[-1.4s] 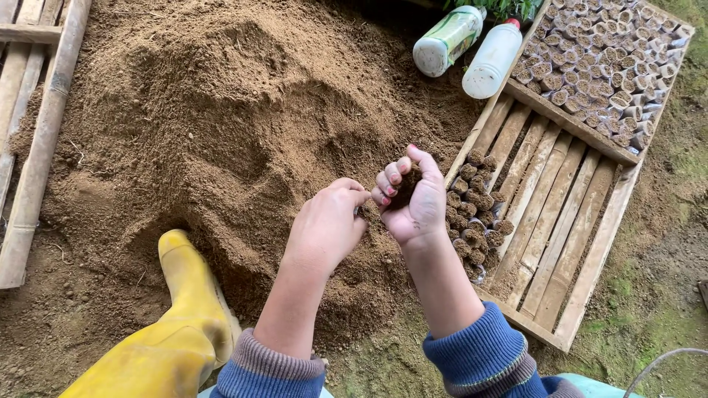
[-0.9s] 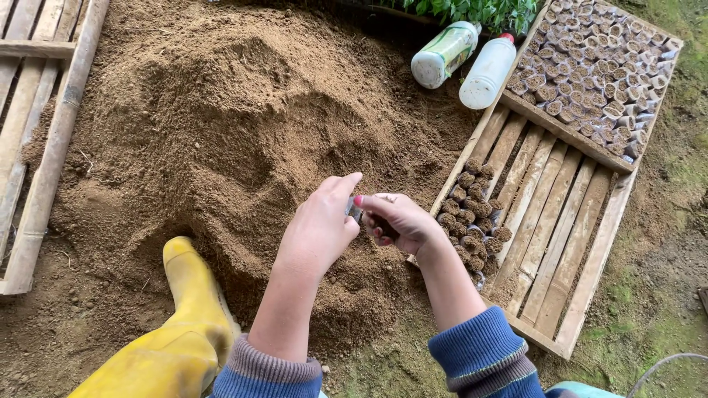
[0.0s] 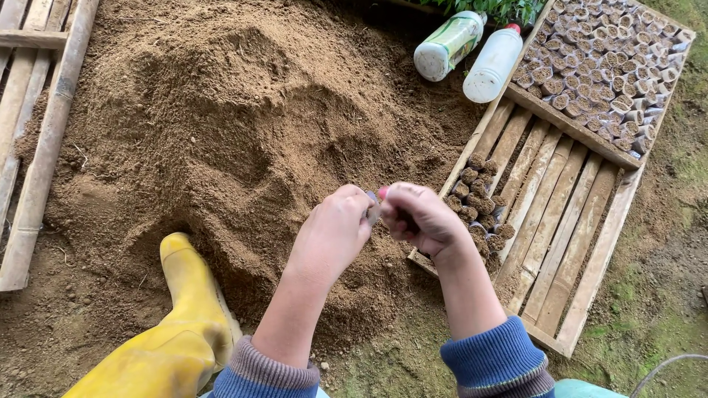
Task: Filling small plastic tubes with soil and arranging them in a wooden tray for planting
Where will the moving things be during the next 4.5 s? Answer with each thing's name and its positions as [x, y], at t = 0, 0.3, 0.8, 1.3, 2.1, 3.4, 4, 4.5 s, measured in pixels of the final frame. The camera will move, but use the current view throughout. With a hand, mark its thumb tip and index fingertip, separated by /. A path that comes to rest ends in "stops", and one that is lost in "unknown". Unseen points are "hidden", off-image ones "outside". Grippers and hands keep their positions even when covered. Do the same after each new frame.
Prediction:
small clear plastic tube: [373, 208] [385, 225] [383, 233] [380, 234] [376, 232] [380, 235] [369, 231] [369, 231]
handful of brown soil: [407, 222] [423, 202] [419, 208] [414, 212] [421, 204] [422, 214] hidden hidden
left hand: [356, 220]/[368, 217] [368, 235]/[376, 225] [368, 241]/[373, 235] [368, 244]/[373, 233] [371, 240]/[377, 225] [371, 246]/[379, 225] [356, 246]/[369, 226] [354, 245]/[368, 230]
right hand: [385, 194]/[393, 207] [429, 150]/[433, 186] [427, 158]/[430, 200] [424, 162]/[425, 205] [428, 165]/[428, 193] [432, 169]/[436, 198] [377, 187]/[369, 193] [348, 242]/[346, 238]

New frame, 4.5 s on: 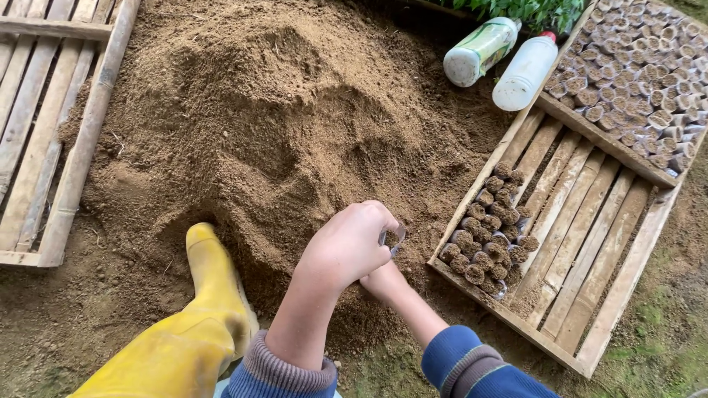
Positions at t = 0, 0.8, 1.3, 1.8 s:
left hand: [377, 249]/[392, 235] [379, 251]/[388, 244] [380, 254]/[388, 237] [386, 244]/[400, 217]
right hand: [367, 245]/[364, 240] [448, 172]/[446, 217] [449, 180]/[433, 226] [395, 228]/[387, 203]

